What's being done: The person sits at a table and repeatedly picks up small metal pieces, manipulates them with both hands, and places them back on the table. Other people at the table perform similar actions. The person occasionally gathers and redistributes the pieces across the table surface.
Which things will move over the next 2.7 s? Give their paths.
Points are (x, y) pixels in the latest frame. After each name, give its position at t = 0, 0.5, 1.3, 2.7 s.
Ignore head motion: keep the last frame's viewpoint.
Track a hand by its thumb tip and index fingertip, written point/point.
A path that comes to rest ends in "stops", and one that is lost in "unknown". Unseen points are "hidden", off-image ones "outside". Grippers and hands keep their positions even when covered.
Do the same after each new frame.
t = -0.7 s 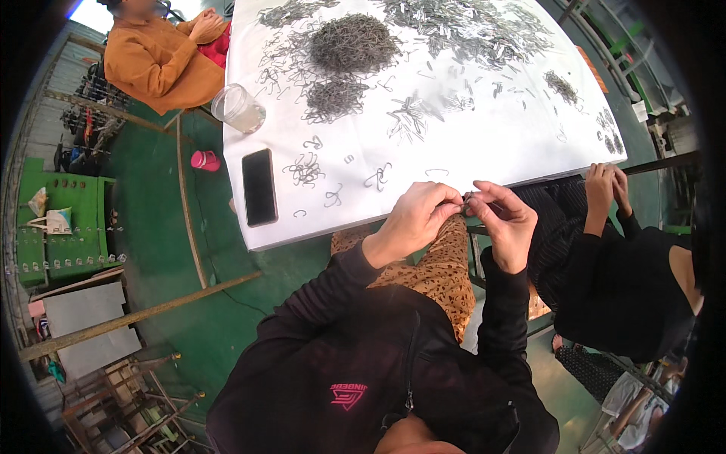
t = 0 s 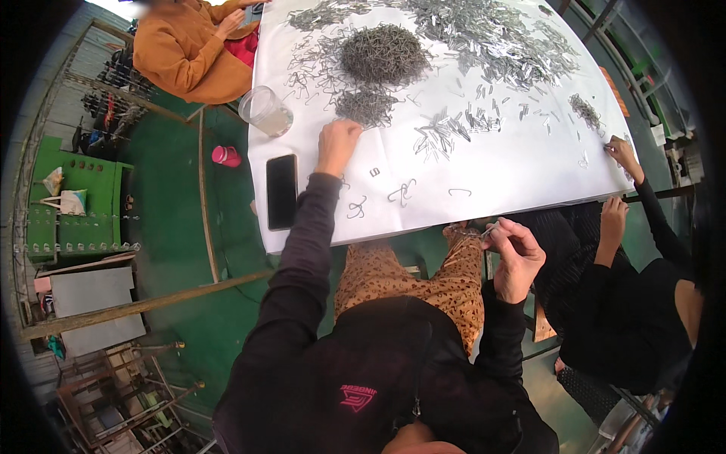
small bunch of metal hooks: (488, 232) (499, 246) stops
left hand: (360, 130)/(359, 129) (333, 136)/(332, 134) (365, 149)/(366, 148) (348, 123)/(347, 123)
right hand: (493, 233)/(499, 219) (507, 245)/(515, 233) (506, 249)/(513, 238) (503, 249)/(511, 240)

